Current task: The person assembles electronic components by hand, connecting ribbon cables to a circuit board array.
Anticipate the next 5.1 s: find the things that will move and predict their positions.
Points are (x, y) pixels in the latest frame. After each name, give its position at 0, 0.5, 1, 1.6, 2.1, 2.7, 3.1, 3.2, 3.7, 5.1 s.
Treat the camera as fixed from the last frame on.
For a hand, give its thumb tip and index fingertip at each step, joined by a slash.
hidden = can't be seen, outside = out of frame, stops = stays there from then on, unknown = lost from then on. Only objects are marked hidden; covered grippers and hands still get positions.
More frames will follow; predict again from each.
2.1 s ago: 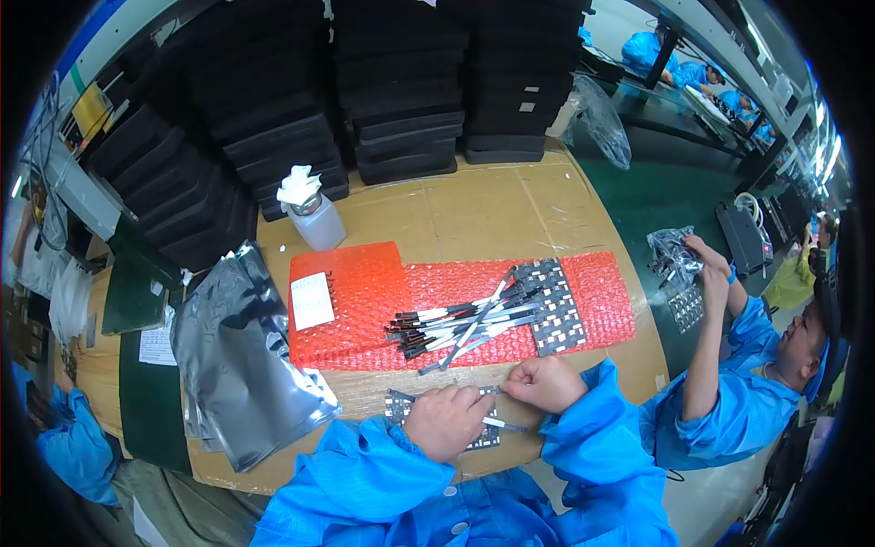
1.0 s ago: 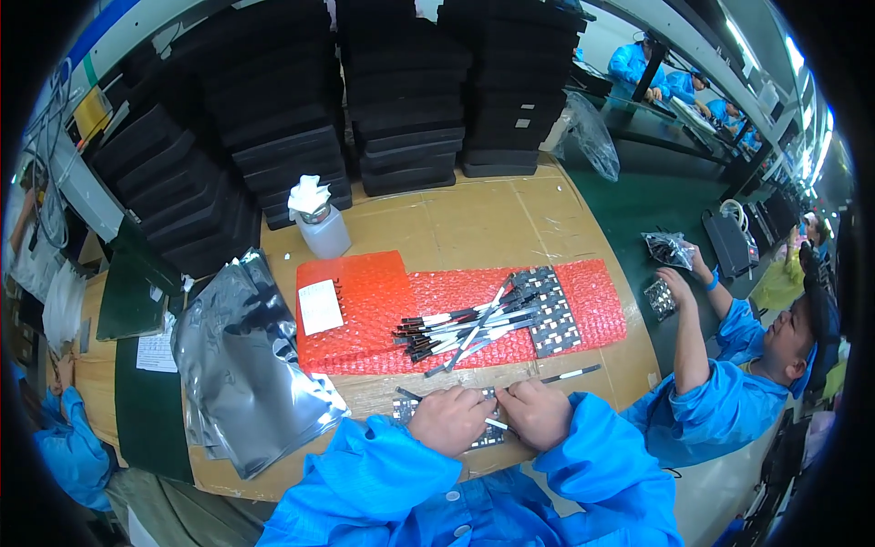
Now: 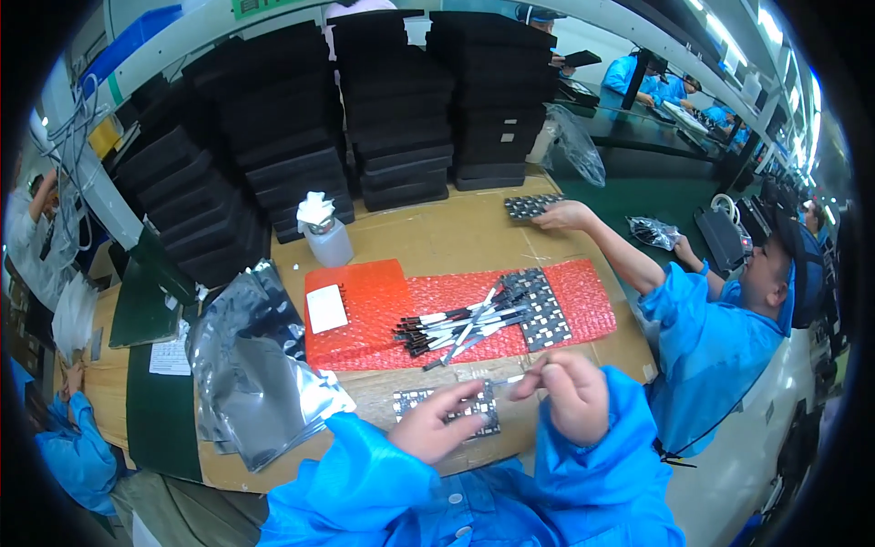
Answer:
black and white ribbon cable: (526, 376) (560, 404) (548, 388) (531, 394) (529, 393) (568, 386) (546, 388) (543, 388) (532, 385) (532, 385)
black and white ribbon cable: (472, 321) (472, 321) (472, 321) (472, 321) (472, 321) (472, 321) (472, 321) (472, 321) (472, 321) (502, 405)
left hand: (480, 420)/(482, 392) (492, 428)/(490, 402) (481, 434)/(483, 410) (487, 441)/(488, 417) (487, 441)/(491, 416) (482, 440)/(489, 418) (487, 442)/(492, 415) (488, 444)/(491, 416) (487, 443)/(486, 419) (446, 415)/(444, 404)
right hand: (535, 380)/(517, 380) (517, 430)/(507, 407) (521, 400)/(525, 392) (503, 407)/(510, 406) (503, 407)/(509, 405) (495, 435)/(497, 413) (498, 435)/(498, 413) (501, 432)/(499, 412) (503, 399)/(500, 381) (504, 414)/(504, 402)

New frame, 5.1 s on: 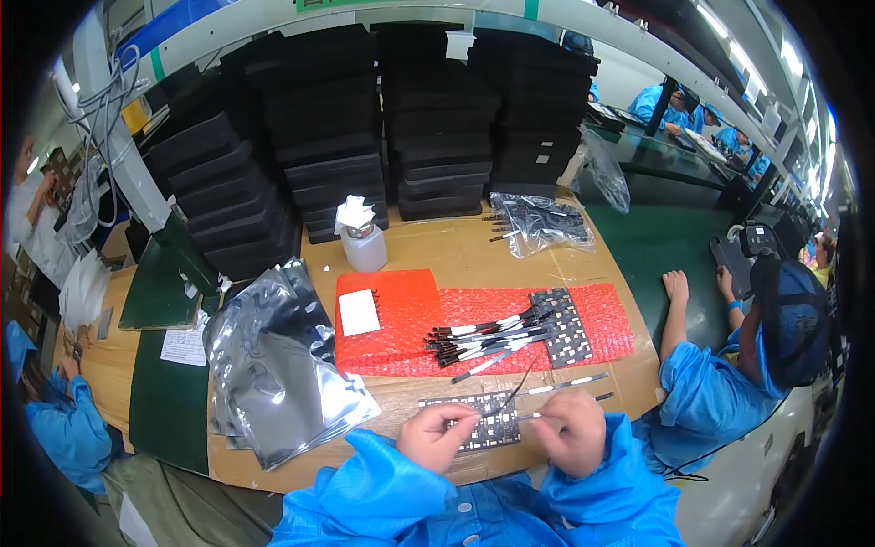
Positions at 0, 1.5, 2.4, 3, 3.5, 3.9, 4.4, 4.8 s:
black and white ribbon cable: (526, 416) (529, 423) (583, 391) (535, 395) (530, 392) (530, 392) (556, 385) (556, 387)
left hand: (474, 422)/(472, 411) (494, 424)/(495, 411) (483, 437)/(486, 421) (492, 444)/(494, 421) (497, 443)/(495, 407) (499, 442)/(499, 405) (500, 441)/(499, 405) (498, 446)/(497, 417)
right hand: (530, 425)/(531, 413) (520, 432)/(508, 420) (555, 399)/(558, 393) (506, 400)/(511, 398) (504, 402)/(510, 399) (507, 403)/(513, 398) (509, 420)/(505, 401) (509, 418)/(505, 403)

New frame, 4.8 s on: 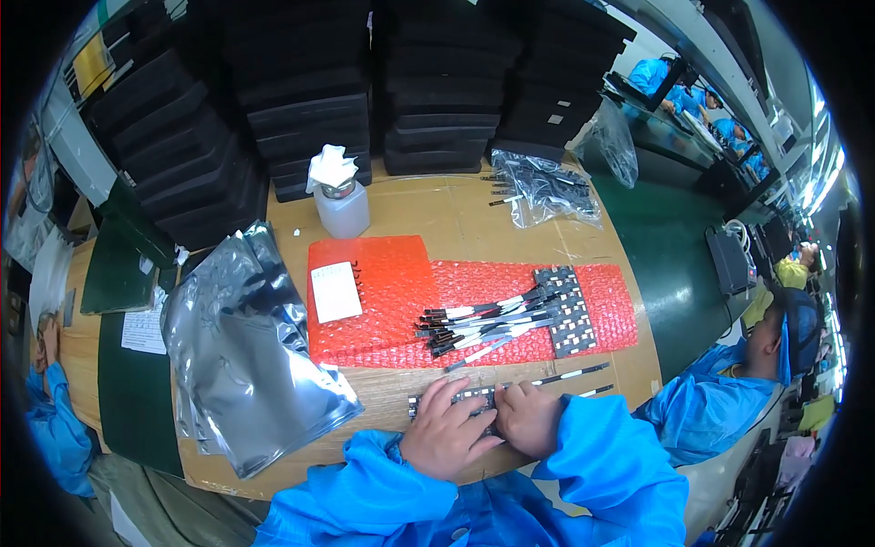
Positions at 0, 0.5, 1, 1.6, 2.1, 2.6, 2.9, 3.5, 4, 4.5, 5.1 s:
black and white ribbon cable: (489, 349) (483, 353) (641, 364) (546, 403) (544, 404) (559, 398) (558, 402) (554, 405) (558, 405) hidden hidden
black and white ribbon cable: hidden hidden hidden hidden hidden hidden hidden hidden hidden (483, 312) (479, 372)
left hand: (491, 443)/(492, 414) (443, 385)/(439, 370) (447, 389)/(447, 370) (491, 465)/(496, 424) (493, 465)/(497, 421) (492, 464)/(496, 420) (494, 464)/(497, 423) (492, 470)/(494, 432) (486, 459)/(483, 430) (443, 389)/(439, 372) (445, 384)/(444, 370)
right hand: (501, 409)/(498, 393) (470, 371)/(467, 363) (664, 343)/(667, 347) (506, 415)/(510, 411) (504, 416)/(510, 411) (507, 434)/(502, 414) (509, 436)/(505, 414) (502, 438)/(500, 417) (516, 426)/(509, 407) (469, 334)/(469, 322) (488, 390)/(480, 377)

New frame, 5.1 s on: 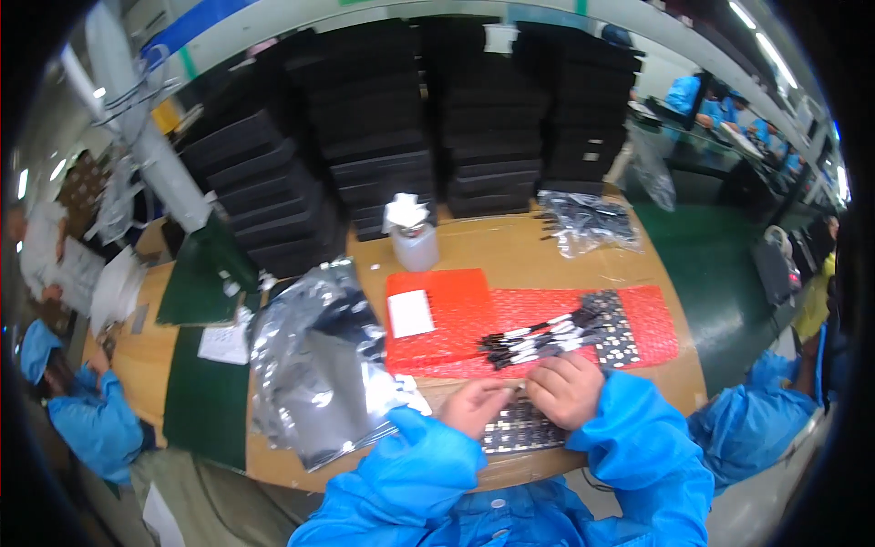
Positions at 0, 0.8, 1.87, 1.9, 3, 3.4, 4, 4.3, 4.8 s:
black and white ribbon cable: (536, 382) (583, 397) (583, 392) (584, 391) (598, 393) (596, 392) hidden hidden hidden
black and white ribbon cable: hidden hidden hidden hidden hidden hidden (548, 348) (592, 335) (592, 393)
left hand: (506, 394)/(506, 383) (523, 424)/(522, 408) (527, 431)/(531, 407) (527, 431)/(532, 406) (525, 433)/(529, 410) (515, 421)/(521, 411) (518, 418)/(521, 409) (515, 418)/(518, 409) (516, 426)/(519, 416)
right hand: (543, 396)/(536, 383) (561, 406)/(564, 396) (542, 402)/(545, 402) (542, 402)/(545, 402) (538, 419)/(536, 404) (538, 409)/(541, 407) (536, 364)/(533, 359) (577, 314)/(580, 311) (569, 390)/(570, 385)

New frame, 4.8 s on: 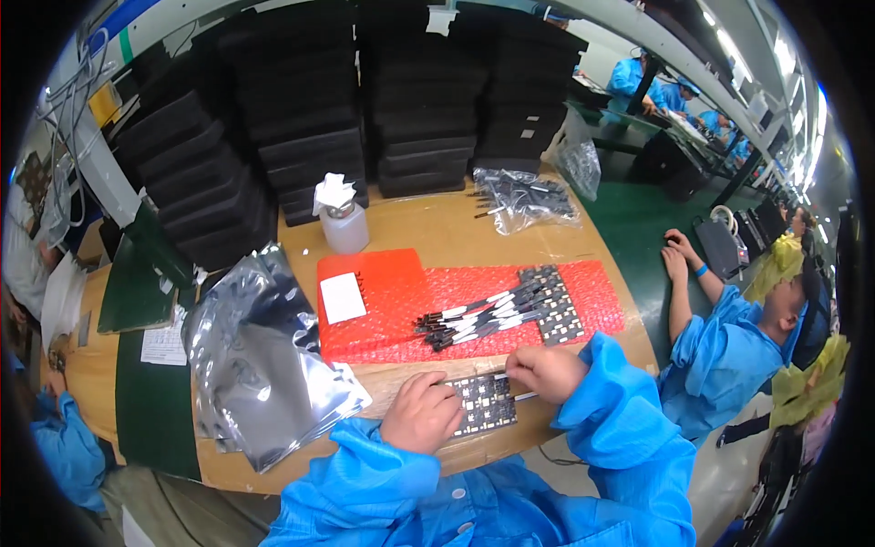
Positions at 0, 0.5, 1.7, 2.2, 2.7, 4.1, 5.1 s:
black and white ribbon cable: (533, 372) (525, 399) (526, 399) (539, 391) (536, 396) (536, 396) (526, 402)
left hand: (458, 411)/(460, 401) (471, 434)/(466, 417) (475, 435)/(479, 412) (473, 431)/(478, 411) (467, 420)/(471, 405) (462, 414)/(465, 403) (454, 413)/(456, 401)
right hand: (509, 371)/(510, 366) (498, 405)/(502, 403) (496, 410)/(502, 407) (495, 424)/(487, 404) (486, 435)/(488, 415) (491, 424)/(484, 409) (513, 351)/(508, 344)

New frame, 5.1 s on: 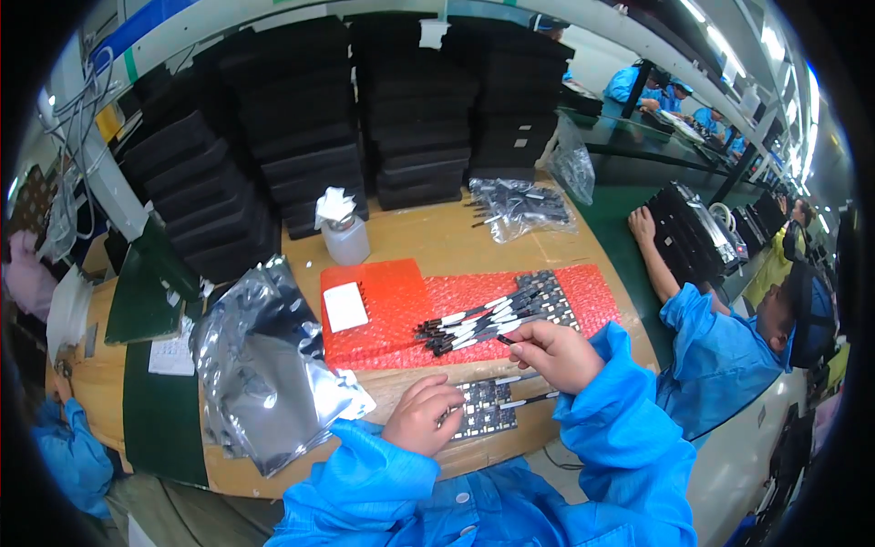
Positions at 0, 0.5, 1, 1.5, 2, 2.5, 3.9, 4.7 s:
black and white ribbon cable: (536, 350) (509, 383) (504, 378) (505, 377) (515, 377) (514, 380) hidden hidden
black and white ribbon cable: hidden hidden hidden hidden hidden hidden (472, 335) (515, 319)
right hand: (512, 351)/(507, 344) (482, 391)/(484, 385) (474, 389)/(477, 385) (475, 390)/(479, 385) (476, 402)/(468, 387) (469, 406)/(465, 391) (466, 351)/(460, 340) (512, 332)/(508, 323)

